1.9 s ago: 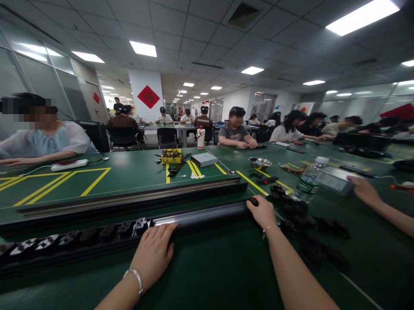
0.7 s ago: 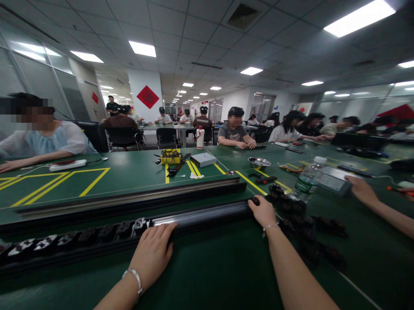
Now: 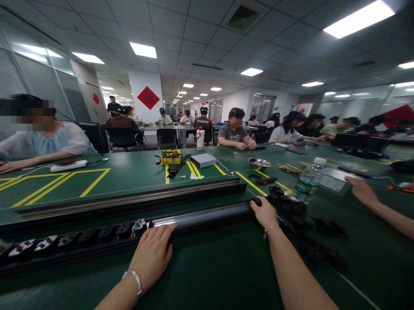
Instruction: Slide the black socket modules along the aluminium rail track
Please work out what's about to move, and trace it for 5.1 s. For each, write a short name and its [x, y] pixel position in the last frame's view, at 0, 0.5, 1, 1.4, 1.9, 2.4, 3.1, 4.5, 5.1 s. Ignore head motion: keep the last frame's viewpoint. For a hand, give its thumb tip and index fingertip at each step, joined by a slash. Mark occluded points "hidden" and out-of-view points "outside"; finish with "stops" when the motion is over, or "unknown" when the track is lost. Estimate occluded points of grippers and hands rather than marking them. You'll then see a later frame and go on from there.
black socket module: [257, 201] [258, 202] [260, 201] [261, 201] [261, 201] [262, 201] [263, 201] [266, 201] [272, 201]
right hand: [252, 201]/[254, 199] [253, 201]/[255, 198] [255, 201]/[257, 198] [256, 201]/[257, 198] [256, 200]/[257, 197] [256, 200]/[258, 197] [258, 200]/[259, 197] [262, 201]/[264, 197] [267, 202]/[270, 198]

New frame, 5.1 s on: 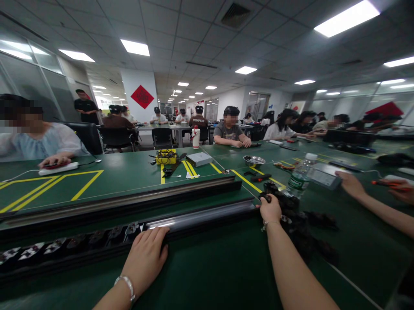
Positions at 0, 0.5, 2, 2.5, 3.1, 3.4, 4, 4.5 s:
black socket module: [266, 197] [269, 193] [131, 230] [137, 227] stops
left hand: [164, 244]/[169, 230] [164, 243]/[170, 230] [127, 242]/[128, 221] [130, 241]/[133, 220] [129, 241]/[133, 222] [129, 241]/[132, 222] [131, 245]/[134, 224] [131, 244]/[135, 229]
right hand: [261, 198]/[265, 195] [267, 195]/[273, 192] [127, 234]/[131, 221] [131, 233]/[135, 220] [132, 230]/[138, 222] [133, 229]/[138, 223] [133, 228]/[139, 220] [132, 229]/[138, 224]

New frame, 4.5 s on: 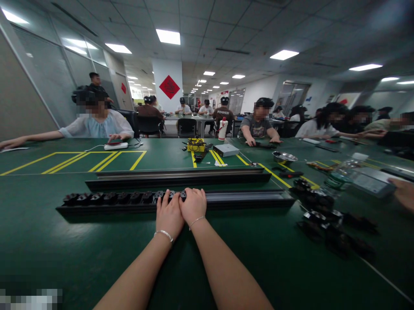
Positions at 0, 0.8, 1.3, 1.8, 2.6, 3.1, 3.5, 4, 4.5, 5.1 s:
black socket module: [184, 195] [185, 198] [186, 195] [189, 193] [191, 191] [191, 192] [192, 191] [198, 192] stops
right hand: [181, 196]/[183, 193] [183, 196]/[185, 192] [185, 196]/[187, 194] [186, 198]/[188, 194] [186, 199]/[188, 194] [187, 199]/[190, 193] [190, 202]/[193, 189] [205, 208]/[204, 199] stops

